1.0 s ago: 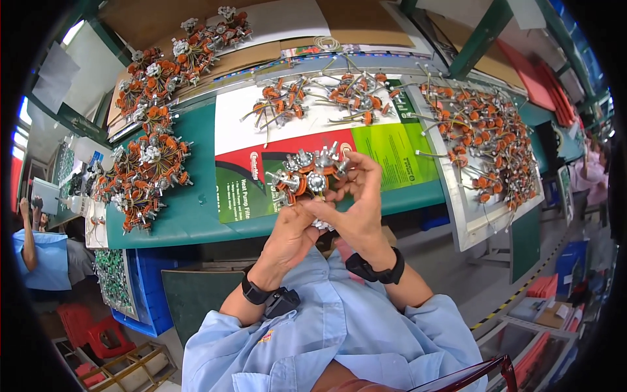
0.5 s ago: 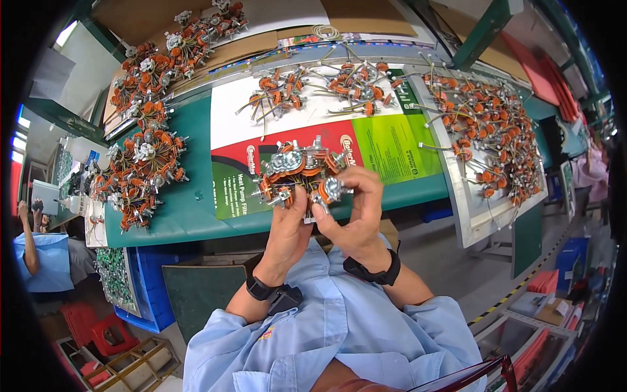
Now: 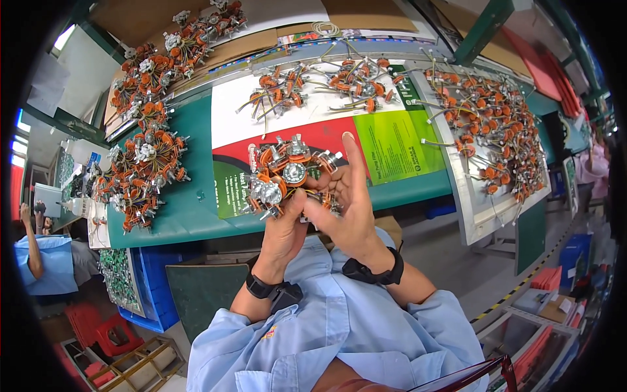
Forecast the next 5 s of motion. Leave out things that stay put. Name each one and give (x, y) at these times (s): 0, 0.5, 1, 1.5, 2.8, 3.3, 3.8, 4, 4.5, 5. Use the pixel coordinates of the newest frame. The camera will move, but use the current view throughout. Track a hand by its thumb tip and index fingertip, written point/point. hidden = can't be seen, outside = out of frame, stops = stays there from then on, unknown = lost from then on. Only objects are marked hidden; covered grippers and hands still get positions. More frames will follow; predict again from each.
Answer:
bunch of wired orange and silver potentiometers: (292, 176) (289, 183) (292, 189) (285, 187) (294, 196) (294, 199) (301, 204) (303, 207) (307, 205) (314, 211)
left hand: (298, 192)/(303, 177) (293, 190)/(305, 180) (299, 202)/(302, 185) (285, 203)/(299, 181) (307, 219)/(301, 195) (312, 222)/(309, 185) (310, 227)/(303, 203) (314, 225)/(309, 199) (318, 218)/(310, 189) (319, 223)/(317, 203)
right hand: (304, 203)/(343, 141) (303, 226)/(322, 208) (295, 218)/(306, 182) (322, 217)/(329, 200) (302, 213)/(304, 163) (334, 214)/(345, 184) (315, 213)/(326, 181) (320, 214)/(329, 178) (330, 208)/(333, 192) (324, 216)/(321, 162)

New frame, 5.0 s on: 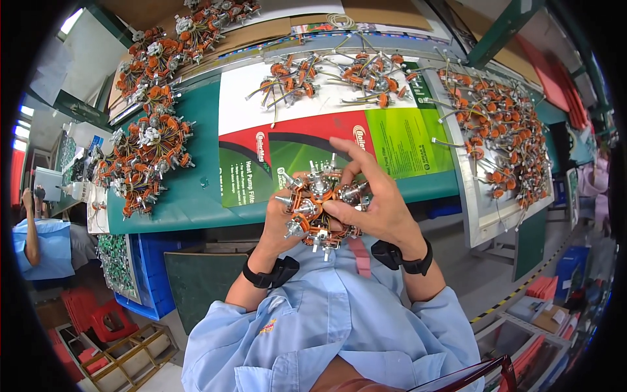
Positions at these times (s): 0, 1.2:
right hand: (333, 209)/(333, 154) (347, 207)/(345, 176)

